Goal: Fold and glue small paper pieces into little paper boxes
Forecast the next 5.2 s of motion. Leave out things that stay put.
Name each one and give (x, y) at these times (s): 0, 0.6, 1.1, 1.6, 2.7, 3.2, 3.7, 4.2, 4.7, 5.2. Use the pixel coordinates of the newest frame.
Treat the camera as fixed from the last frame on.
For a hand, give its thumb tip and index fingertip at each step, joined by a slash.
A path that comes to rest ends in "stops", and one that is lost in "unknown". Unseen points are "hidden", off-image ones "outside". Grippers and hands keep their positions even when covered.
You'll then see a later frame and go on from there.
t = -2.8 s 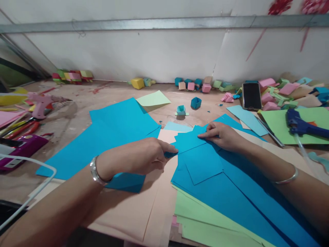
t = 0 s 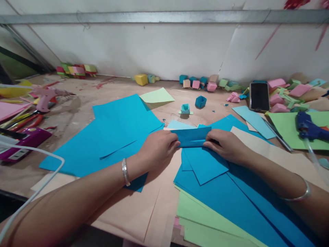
left hand: (179, 143)/(174, 148) (179, 144)/(173, 148) (179, 143)/(173, 148) (177, 144)/(174, 143) (185, 159)/(185, 155) (188, 172)/(183, 153) (190, 172)/(185, 154) (175, 155)/(162, 164) (172, 137)/(173, 136) (178, 131)/(175, 126)
right hand: (203, 143)/(209, 146) (205, 141)/(209, 143) (205, 140)/(209, 143) (205, 141)/(209, 141) (202, 150)/(193, 145) (205, 152)/(200, 149) (225, 155)/(222, 160) (209, 153)/(208, 159) (207, 147)/(201, 142) (205, 140)/(212, 149)

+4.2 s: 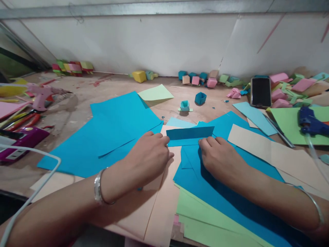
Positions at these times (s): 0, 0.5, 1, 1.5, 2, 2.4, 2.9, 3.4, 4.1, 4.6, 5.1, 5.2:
small folded blue paper strip: (190, 136) (188, 136) (189, 135) (187, 136) (191, 143) stops
left hand: (174, 153)/(162, 162) (171, 135)/(172, 134) (177, 129)/(174, 124) (186, 140)/(186, 143) (187, 152)/(182, 143) (179, 148)/(175, 151) (177, 146)/(172, 147) (177, 143)/(172, 147) (175, 144)/(172, 145) (173, 142)/(170, 149) stops
right hand: (209, 151)/(208, 156) (207, 144)/(201, 139) (205, 138)/(212, 146) (210, 134)/(204, 126) (200, 150)/(203, 149) (203, 145)/(207, 148) (203, 144)/(205, 146) (204, 144)/(206, 146) (204, 143)/(209, 144) stops

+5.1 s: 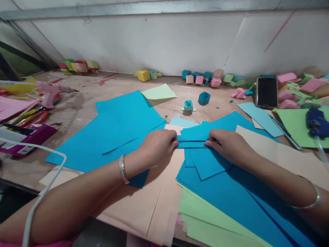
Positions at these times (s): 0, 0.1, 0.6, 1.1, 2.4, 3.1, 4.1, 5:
small folded blue paper strip: (192, 141) (192, 141) (192, 142) (193, 141) (195, 139) (193, 139) (192, 133) (172, 138)
left hand: (176, 142)/(173, 147) (176, 142)/(173, 146) (176, 143)/(173, 144) (179, 150)/(184, 151) (187, 145)/(182, 148) (184, 141)/(187, 137) (180, 123)/(173, 132) (193, 146)/(188, 151)
right hand: (207, 141)/(213, 144) (207, 142)/(213, 144) (206, 143)/(210, 148) (203, 152)/(204, 153) (217, 144)/(215, 150) (205, 140)/(200, 136) (207, 137)/(213, 146) (197, 153)/(200, 156)

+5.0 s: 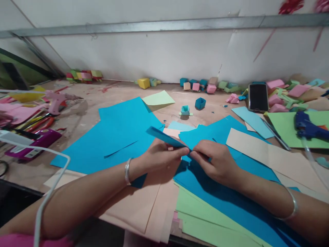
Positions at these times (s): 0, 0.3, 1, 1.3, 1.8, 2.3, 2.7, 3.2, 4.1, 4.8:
small folded blue paper strip: (170, 140) (181, 137) (176, 133) (178, 137) (177, 136) (177, 136) (176, 137) (181, 135) (178, 137) (176, 137)
left hand: (189, 147)/(184, 152) (170, 119)/(172, 124) (186, 136)/(181, 151) (188, 138)/(181, 150) (194, 158)/(191, 155) (195, 159)/(192, 160) (193, 161)/(191, 161) (194, 161)/(193, 157) (189, 161)/(193, 154) (192, 158)/(192, 156)
right hand: (192, 154)/(195, 157) (196, 150)/(200, 157) (200, 149)/(192, 148) (198, 159)/(191, 160) (197, 165)/(189, 164) (192, 160)/(192, 161) (190, 160)/(190, 163) (191, 156)/(193, 161) (191, 157)/(197, 153) (192, 157)/(190, 157)

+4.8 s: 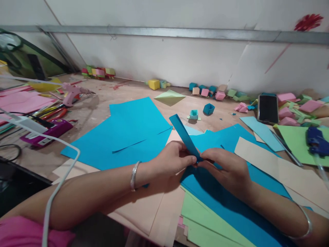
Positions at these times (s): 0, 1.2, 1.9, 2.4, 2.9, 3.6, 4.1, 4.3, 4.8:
small folded blue paper strip: (186, 139) (206, 144) (202, 146) (205, 145) (199, 145) (194, 157) stops
left hand: (201, 162)/(201, 160) (200, 160)/(195, 167) (198, 154)/(185, 164) (197, 154)/(197, 157) (193, 152)/(186, 157) (185, 152)/(187, 150) (186, 165)/(180, 173) (188, 165)/(181, 171) (187, 165)/(181, 168)
right hand: (201, 162)/(199, 161) (200, 160)/(204, 156) (201, 160)/(202, 159) (202, 159)/(199, 156) (213, 149)/(206, 146) (202, 162)/(198, 164) (202, 165)/(204, 169) (202, 164)/(207, 170) (201, 163)/(210, 171)

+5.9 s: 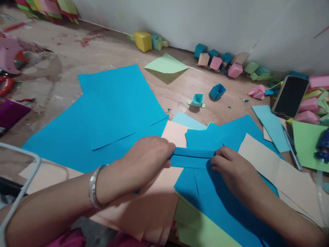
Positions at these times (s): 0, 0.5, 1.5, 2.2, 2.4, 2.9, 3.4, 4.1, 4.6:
left hand: (163, 159)/(162, 164) (171, 166)/(168, 173) (182, 164)/(182, 167) (175, 160)/(187, 145) (177, 159)/(189, 146) (175, 159)/(176, 170) (178, 159)/(176, 164) (171, 151)/(168, 155) (179, 167)/(181, 166)
right hand: (218, 163)/(215, 170) (212, 177)/(206, 169) (209, 171)/(203, 162) (209, 171)/(203, 161) (211, 172)/(204, 161) (209, 169)/(203, 167) (209, 165)/(207, 168) (211, 163)/(211, 169) (205, 174)/(194, 160)

